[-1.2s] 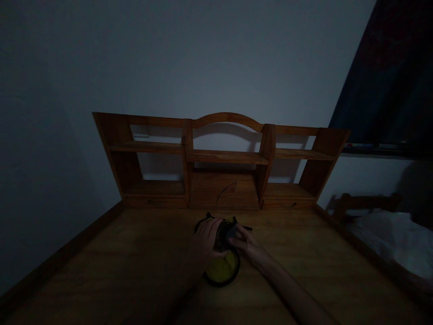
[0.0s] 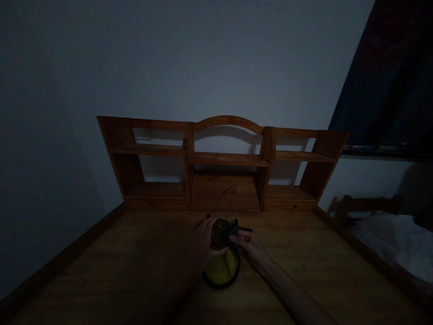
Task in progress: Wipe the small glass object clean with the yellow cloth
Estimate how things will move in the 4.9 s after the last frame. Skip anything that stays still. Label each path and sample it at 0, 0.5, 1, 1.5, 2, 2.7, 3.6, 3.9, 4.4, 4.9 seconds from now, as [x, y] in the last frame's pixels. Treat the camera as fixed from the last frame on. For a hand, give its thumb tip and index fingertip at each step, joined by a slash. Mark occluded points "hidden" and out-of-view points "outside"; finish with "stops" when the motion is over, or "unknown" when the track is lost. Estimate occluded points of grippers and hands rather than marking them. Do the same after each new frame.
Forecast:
small clear glass cup: [220, 234] [226, 246] [226, 244] [223, 241] [224, 242] [222, 238] [221, 236] [223, 240] [226, 242] [226, 243]
left hand: [225, 245]/[218, 219] [231, 260]/[231, 228] [231, 259]/[229, 227] [228, 252]/[223, 224] [228, 252]/[226, 226] [226, 248]/[220, 222] [224, 245]/[220, 221] [226, 250]/[227, 222] [226, 254]/[231, 224] [226, 257]/[231, 228]

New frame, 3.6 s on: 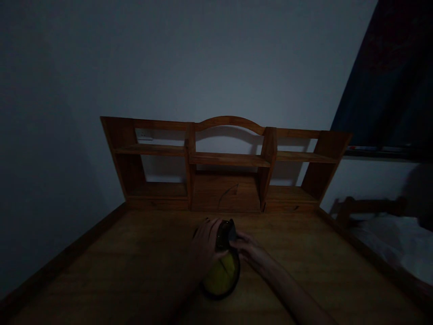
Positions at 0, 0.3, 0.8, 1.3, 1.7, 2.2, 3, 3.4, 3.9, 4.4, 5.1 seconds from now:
small clear glass cup: [222, 236] [224, 240] [227, 242] [227, 243] [227, 246] [226, 242] [222, 235] [222, 238] [222, 235] [223, 240] [224, 242]
yellow cloth with dark edging: [220, 262] [220, 263] [219, 258] [221, 250] [221, 252] [221, 253] [220, 258] [220, 259] [221, 257] [221, 259] [220, 255]
left hand: [225, 245]/[221, 221] [227, 250]/[228, 222] [227, 255]/[232, 224] [227, 257]/[232, 228] [228, 258]/[232, 230] [229, 251]/[226, 225] [227, 244]/[218, 220] [226, 246]/[224, 223] [226, 244]/[220, 221] [229, 252]/[228, 226] [225, 244]/[232, 229]
right hand: [232, 244]/[229, 232] [231, 243]/[227, 235] [235, 238]/[231, 231] [234, 237]/[231, 229] [235, 239]/[230, 232] [236, 231]/[231, 228] [234, 239]/[229, 227] [232, 243]/[229, 228] [235, 236]/[233, 232] [233, 239]/[229, 230] [233, 240]/[233, 232]

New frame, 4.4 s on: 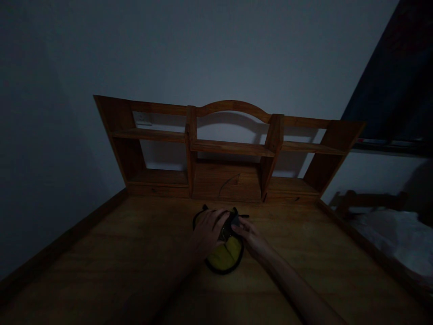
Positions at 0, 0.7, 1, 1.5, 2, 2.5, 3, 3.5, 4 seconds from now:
small clear glass cup: [224, 227] [226, 229] [227, 231] [228, 233] [227, 231] [227, 233] [228, 233] [229, 233] [231, 235]
left hand: [229, 239]/[229, 214] [226, 231]/[233, 217] [233, 249]/[234, 218] [233, 246]/[233, 218] [233, 241]/[229, 214] [234, 245]/[228, 215] [234, 244]/[229, 215] [234, 243]/[234, 218] [233, 250]/[235, 218]
right hand: [234, 227]/[230, 218] [234, 227]/[234, 220] [233, 228]/[232, 217] [236, 227]/[229, 224] [238, 221]/[232, 216] [238, 221]/[232, 216] [238, 222]/[234, 217] [233, 231]/[231, 218] [237, 226]/[234, 226]

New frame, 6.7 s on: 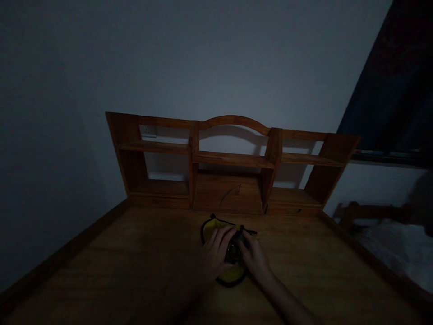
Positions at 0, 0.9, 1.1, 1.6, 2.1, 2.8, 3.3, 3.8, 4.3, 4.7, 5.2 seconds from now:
small clear glass cup: [232, 247] [230, 239] [230, 240] [228, 238] [224, 232] [227, 236] [226, 245] [225, 245] [226, 245] [225, 244] [224, 242]
yellow cloth with dark edging: [227, 252] [224, 252] [224, 254] [226, 257] [239, 243] [250, 239] [234, 238] stops
left hand: [234, 262]/[237, 230] [235, 256]/[226, 221] [236, 260]/[226, 222] [234, 252]/[224, 221] [230, 244]/[220, 218] [233, 251]/[225, 222] [229, 254]/[229, 228] [228, 254]/[228, 227] [228, 256]/[231, 229] [225, 252]/[230, 227] [226, 250]/[228, 227]
right hand: [240, 241]/[235, 233] [244, 233]/[236, 227] [244, 236]/[235, 229] [243, 233]/[236, 232] [254, 218]/[243, 218] [262, 222]/[261, 216] [234, 262]/[222, 245] [235, 266]/[219, 250] [234, 262]/[225, 246] stops

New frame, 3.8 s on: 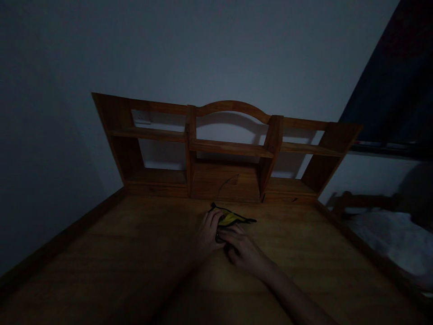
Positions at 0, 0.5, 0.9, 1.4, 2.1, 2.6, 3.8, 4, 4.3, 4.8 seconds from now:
right hand: [232, 250]/[217, 236] [231, 247]/[222, 232] [231, 244]/[222, 230] [233, 245]/[222, 233] [231, 235]/[228, 230] [231, 235]/[228, 231] [231, 244]/[220, 230] [231, 245]/[223, 236] [231, 244]/[225, 237] [231, 247]/[220, 230]

